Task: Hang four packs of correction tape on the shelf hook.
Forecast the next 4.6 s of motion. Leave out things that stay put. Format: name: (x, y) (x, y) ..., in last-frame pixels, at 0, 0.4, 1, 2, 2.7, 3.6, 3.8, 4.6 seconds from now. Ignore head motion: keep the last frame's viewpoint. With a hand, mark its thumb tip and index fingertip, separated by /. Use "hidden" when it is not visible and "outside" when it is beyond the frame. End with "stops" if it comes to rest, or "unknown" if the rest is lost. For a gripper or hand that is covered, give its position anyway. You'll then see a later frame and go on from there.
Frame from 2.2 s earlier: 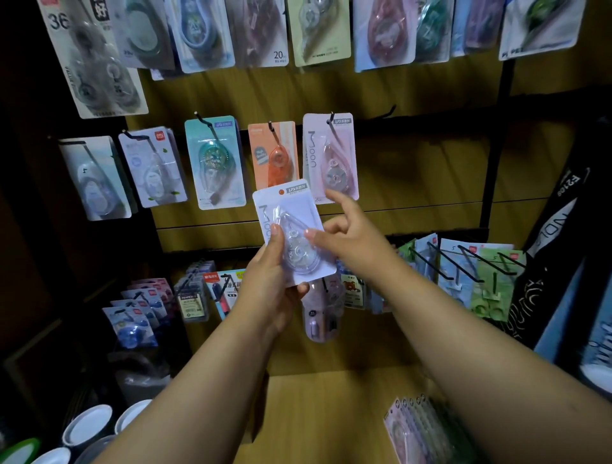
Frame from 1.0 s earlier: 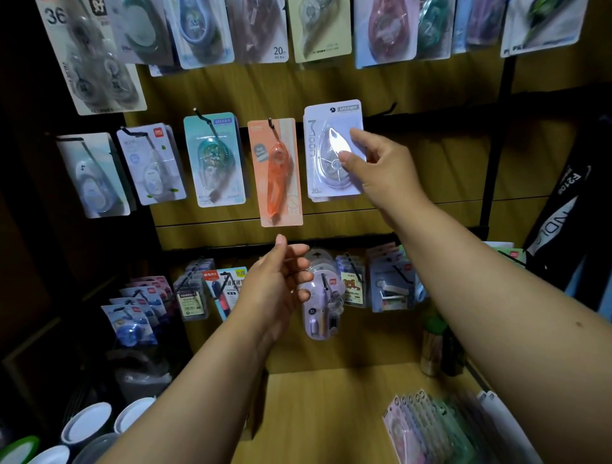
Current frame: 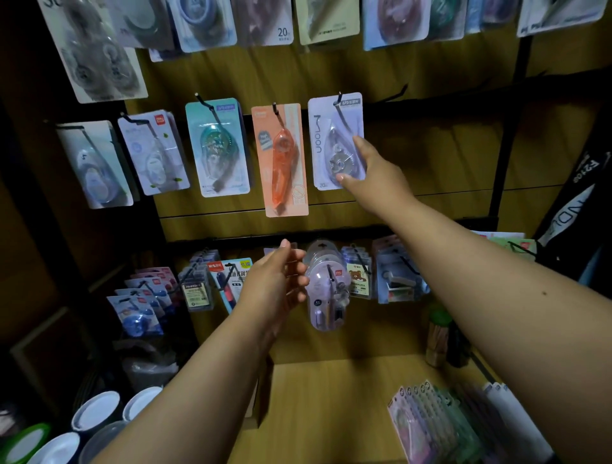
pink cartoon correction tape pack: (408, 429) (408, 429) (408, 429) (408, 429) (377, 413) (359, 427) (364, 423) hidden
purple cartoon correction tape pack: hidden hidden hidden hidden (413, 415) (396, 399) (391, 401) (377, 412)
left hand: (287, 239)/(306, 255) (305, 286)/(318, 297) (338, 366)/(340, 380) (373, 415)/(372, 426) (381, 403)/(384, 407) (363, 403)/(368, 409) (361, 398)/(363, 408) (372, 399)/(374, 405)
right hand: (339, 171)/(357, 131) (359, 235)/(374, 219) (411, 351)/(426, 360) (420, 419)/(434, 419) (403, 411)/(406, 423) (419, 401)/(423, 414) (411, 404)/(411, 413) (433, 404)/(444, 411)

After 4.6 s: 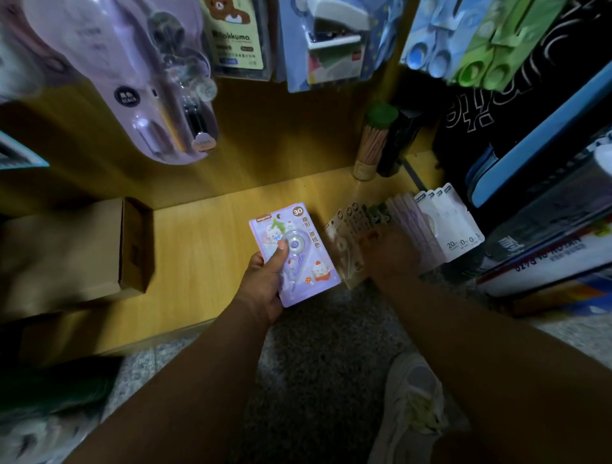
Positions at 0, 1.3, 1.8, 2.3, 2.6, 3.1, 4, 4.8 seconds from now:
yellow cartoon correction tape pack: (345, 254) (297, 248) (291, 258) (274, 255) hidden hidden hidden hidden
yellow cartoon correction tape pack: hidden hidden (351, 248) (333, 208) (294, 245) (296, 251) (283, 253) (269, 275)
yellow cartoon correction tape pack: hidden hidden hidden hidden (350, 225) (350, 225) (357, 215) (340, 254)
left hand: (287, 243)/(290, 245) (293, 242)/(296, 237) (287, 252)/(293, 244) (267, 245)/(267, 243) (256, 233)/(274, 231) (294, 251)/(294, 241) (279, 252)/(276, 243) (291, 282)/(276, 250)
right hand: (364, 232)/(374, 235) (329, 229)/(336, 252) (367, 234)/(380, 235) (360, 207)/(354, 216) (314, 233)/(314, 242) (331, 228)/(336, 247) (384, 211)/(381, 220) (368, 234)/(362, 238)

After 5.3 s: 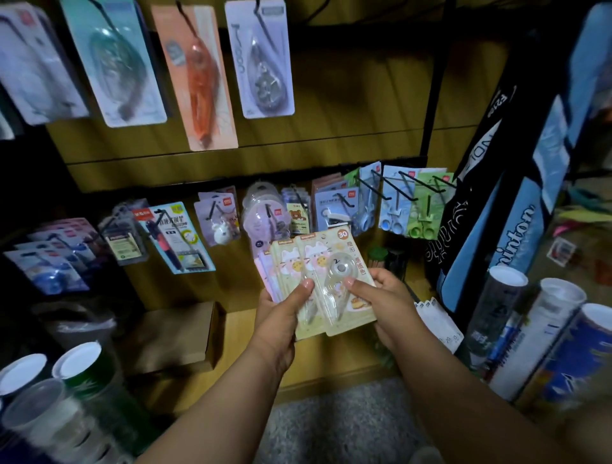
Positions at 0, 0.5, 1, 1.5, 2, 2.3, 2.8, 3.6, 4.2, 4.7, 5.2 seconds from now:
yellow cartoon correction tape pack: (296, 287) (303, 222) (310, 159) (300, 152) (293, 155) (293, 157) (290, 154) (308, 127) (337, 38) (327, 29) (321, 49)
yellow cartoon correction tape pack: (338, 279) (355, 185) (357, 35) (333, 30) (336, 29) (328, 23) (317, 47) outside outside hidden hidden
left hand: (314, 285)/(303, 271) (311, 222)/(293, 206) (310, 161)/(292, 152) (298, 158)/(284, 149) (293, 160)/(281, 152) (290, 162)/(280, 155) (289, 161)/(280, 153) (286, 143)/(278, 137) (267, 146)/(260, 141) stops
right hand: (341, 282)/(351, 277) (357, 195)/(378, 177) (358, 55)/(380, 26) (341, 39)/(357, 22) (346, 37)/(365, 19) (346, 29)/(358, 23) (319, 67)/(337, 48) (310, 140)/(315, 144) (339, 51)/(373, 11) (331, 33)/(354, 10) (327, 51)/(349, 23)

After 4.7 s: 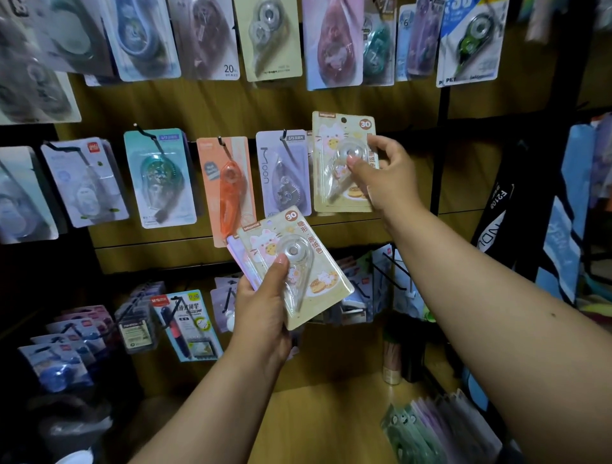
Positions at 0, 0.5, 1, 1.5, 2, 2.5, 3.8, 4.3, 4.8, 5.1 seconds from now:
purple cartoon correction tape pack: hidden hidden hidden (288, 261) (294, 260) (295, 259) (318, 254) (360, 176) (345, 167) (345, 173)
yellow cartoon correction tape pack: (295, 267) (295, 264) (307, 260) (351, 228) (351, 170) (341, 173) (344, 172) (344, 172) hidden hidden
left hand: (286, 255)/(281, 247) (289, 254)/(282, 245) (301, 247)/(290, 238) (281, 245)/(283, 239) (282, 247)/(284, 244) (284, 245)/(286, 242) (312, 246)/(308, 231) (299, 247)/(294, 236) (298, 248)/(293, 238) (297, 250)/(292, 240)
right hand: (347, 157)/(364, 138) (342, 167)/(360, 144) (311, 234)/(327, 238) (349, 220)/(366, 205) (351, 161)/(365, 143) (340, 170)/(352, 149) (335, 250)/(355, 214) (364, 177)/(378, 153) (352, 168)/(366, 143) (349, 175)/(364, 154)

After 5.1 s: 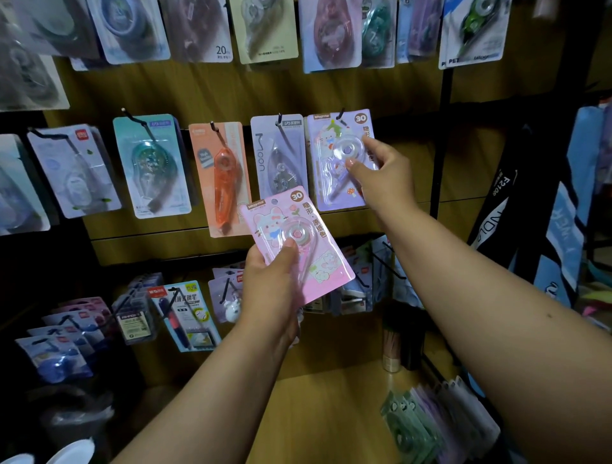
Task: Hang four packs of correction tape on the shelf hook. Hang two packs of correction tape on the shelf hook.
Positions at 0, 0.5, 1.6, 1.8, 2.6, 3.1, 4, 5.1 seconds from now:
pink cartoon correction tape pack: (298, 246) (300, 241) (348, 153) (347, 153) (341, 162) (333, 161) (338, 161) (338, 161)
left hand: (294, 239)/(288, 229) (294, 233)/(288, 224) (298, 230)/(304, 224) (298, 233)/(304, 227) (298, 242)/(305, 238) (298, 260)/(307, 256) (327, 295)/(332, 295) (384, 376)/(385, 377)
right hand: (347, 161)/(362, 139) (336, 163)/(356, 146) (350, 145)/(364, 124) (349, 146)/(363, 126) (341, 161)/(355, 132) (335, 165)/(355, 134) (360, 237)/(377, 232) (427, 366)/(438, 379)

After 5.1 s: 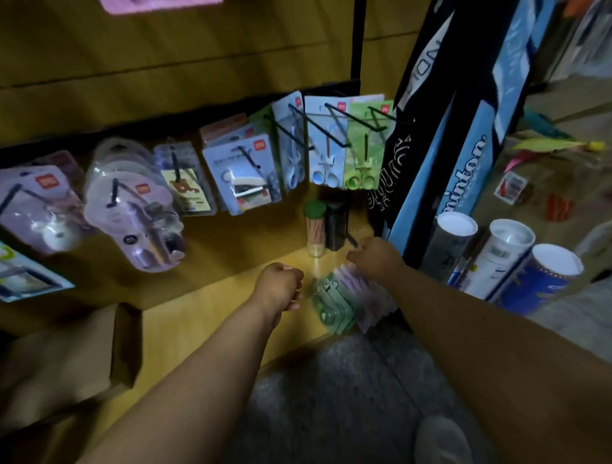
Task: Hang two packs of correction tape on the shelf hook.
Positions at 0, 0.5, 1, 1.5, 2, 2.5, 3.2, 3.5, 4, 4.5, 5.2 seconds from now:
green correction tape pack: (328, 308) (328, 308) (310, 306) (290, 306) (279, 314) hidden hidden hidden hidden hidden hidden
green panda correction tape pack: hidden hidden (323, 281) (323, 281) (316, 280) (293, 295) (290, 300) (284, 302) (273, 286) (288, 277) (265, 68)
green correction tape pack: hidden hidden hidden hidden hidden (332, 295) (335, 301) (324, 286) (310, 285) (336, 258) (354, 122)
left hand: (299, 272)/(300, 273) (291, 299)/(295, 300) (298, 293)/(284, 303) (293, 300)/(291, 299) (281, 304)/(280, 304) (301, 304)/(296, 302) (299, 312)/(297, 311) (293, 310)/(289, 309) (297, 285)/(294, 285) (315, 267)/(315, 256) (335, 175)/(319, 152)
right hand: (346, 252)/(356, 263) (327, 284)/(339, 277) (324, 297)/(325, 300) (339, 287)/(347, 286) (342, 284)/(343, 289) (336, 289)/(336, 294) (353, 294)/(360, 292) (343, 285)/(342, 296) (330, 285)/(330, 285) (330, 264)/(325, 251) (362, 135)/(352, 129)

